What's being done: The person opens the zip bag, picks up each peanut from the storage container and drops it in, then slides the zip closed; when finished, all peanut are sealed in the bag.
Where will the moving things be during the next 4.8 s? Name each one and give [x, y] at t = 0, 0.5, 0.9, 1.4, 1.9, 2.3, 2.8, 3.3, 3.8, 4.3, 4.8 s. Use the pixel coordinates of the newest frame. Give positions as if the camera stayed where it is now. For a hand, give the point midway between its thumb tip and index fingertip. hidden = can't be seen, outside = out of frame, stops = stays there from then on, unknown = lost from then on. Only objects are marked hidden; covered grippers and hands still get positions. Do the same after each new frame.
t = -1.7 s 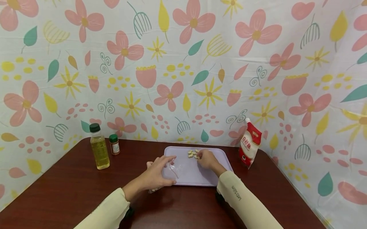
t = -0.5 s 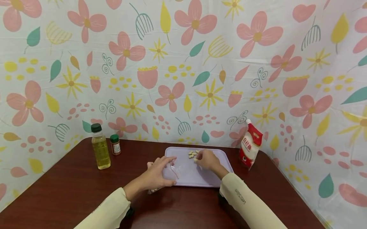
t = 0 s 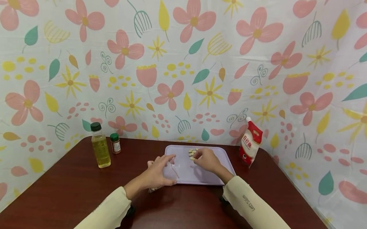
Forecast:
clear zip bag: [165, 175] [166, 175] [166, 175] [166, 175] [166, 175] [166, 175] [165, 176] [165, 176] [164, 173] [165, 167] [164, 165]
peanut in shell: [192, 158] [187, 160] [180, 164] [174, 167] hidden hidden hidden hidden hidden hidden hidden
left hand: [182, 169] [183, 169] [183, 169] [183, 169] [183, 168] [182, 169] [182, 169] [182, 169] [180, 162] [175, 152] [174, 150]
right hand: [200, 160] [195, 162] [188, 166] [183, 168] [187, 167] [190, 164] [196, 159] [200, 156] stops

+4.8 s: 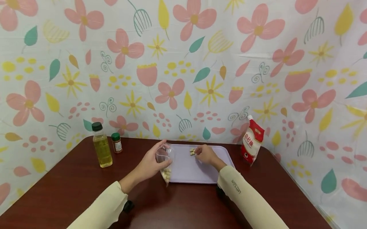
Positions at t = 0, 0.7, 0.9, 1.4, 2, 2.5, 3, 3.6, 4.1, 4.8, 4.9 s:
clear zip bag: [165, 165] [163, 173] [165, 174] [166, 175] stops
peanut in shell: [192, 154] [192, 154] [193, 155] [195, 159] [193, 159] [188, 163] [180, 168] hidden hidden hidden hidden
left hand: [175, 149] [178, 162] [181, 164] [182, 166] [184, 168] stops
right hand: [202, 156] [199, 155] [200, 157] [202, 159] [199, 161] [194, 165] [187, 170] [189, 166] [200, 161] [204, 155] [204, 154]

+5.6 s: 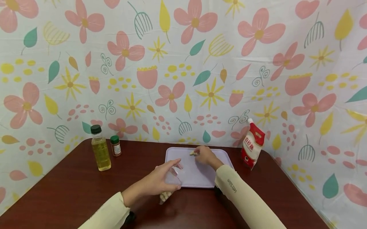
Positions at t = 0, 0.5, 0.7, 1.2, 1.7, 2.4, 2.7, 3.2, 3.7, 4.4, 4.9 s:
peanut in shell: [196, 154] [195, 154] [196, 153] [196, 153] [195, 156] [189, 159] [185, 161] [179, 168] hidden hidden hidden
left hand: [188, 172] [187, 170] [183, 168] [179, 167] [179, 170] [180, 170] [180, 169] [182, 170] [182, 171] [180, 165] [178, 160]
right hand: [202, 155] [202, 157] [201, 155] [200, 155] [201, 157] [194, 160] [189, 162] [184, 169] [183, 170] [195, 159] [203, 151]

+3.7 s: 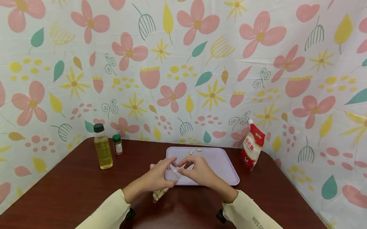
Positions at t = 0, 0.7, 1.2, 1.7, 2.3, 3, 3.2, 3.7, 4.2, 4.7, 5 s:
peanut in shell: [191, 153] [191, 153] [191, 153] [191, 153] [191, 153] [192, 159] [193, 158] [195, 160] [188, 171] [182, 175] hidden
left hand: [183, 170] [181, 164] [179, 159] [179, 164] [185, 171] [186, 174] [186, 174] [186, 172] [187, 172] [187, 172] [181, 165]
right hand: [184, 169] [196, 158] [204, 151] [200, 151] [198, 156] [198, 160] [199, 160] [201, 162] [194, 171] [188, 174] [191, 171]

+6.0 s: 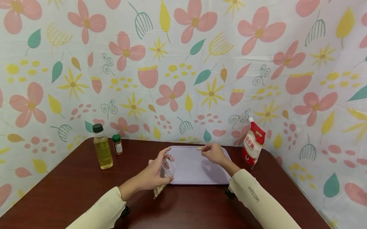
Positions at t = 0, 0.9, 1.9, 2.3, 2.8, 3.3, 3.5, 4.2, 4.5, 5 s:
clear zip bag: [165, 177] [169, 181] [169, 181] [170, 183] [170, 182] [174, 181] [175, 180] [177, 178] [178, 182] [183, 189]
peanut in shell: [199, 148] [196, 146] [195, 154] [194, 157] [189, 164] hidden hidden hidden hidden hidden
left hand: [178, 162] [186, 171] [185, 173] [186, 172] [187, 171] [189, 168] [188, 165] [187, 165] [183, 166] [181, 173]
right hand: [208, 153] [204, 151] [203, 157] [200, 160] [193, 166] [191, 169] [192, 170] [191, 177] [195, 176] [200, 177]

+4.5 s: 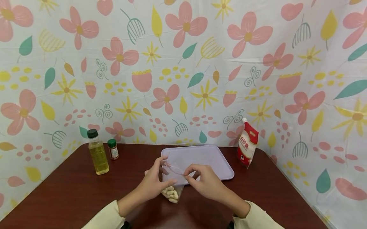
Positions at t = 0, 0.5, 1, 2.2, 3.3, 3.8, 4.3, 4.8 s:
clear zip bag: [174, 183] [179, 190] [179, 187] [180, 192] stops
left hand: [179, 168] [177, 174] [176, 171] [184, 176] [184, 179] stops

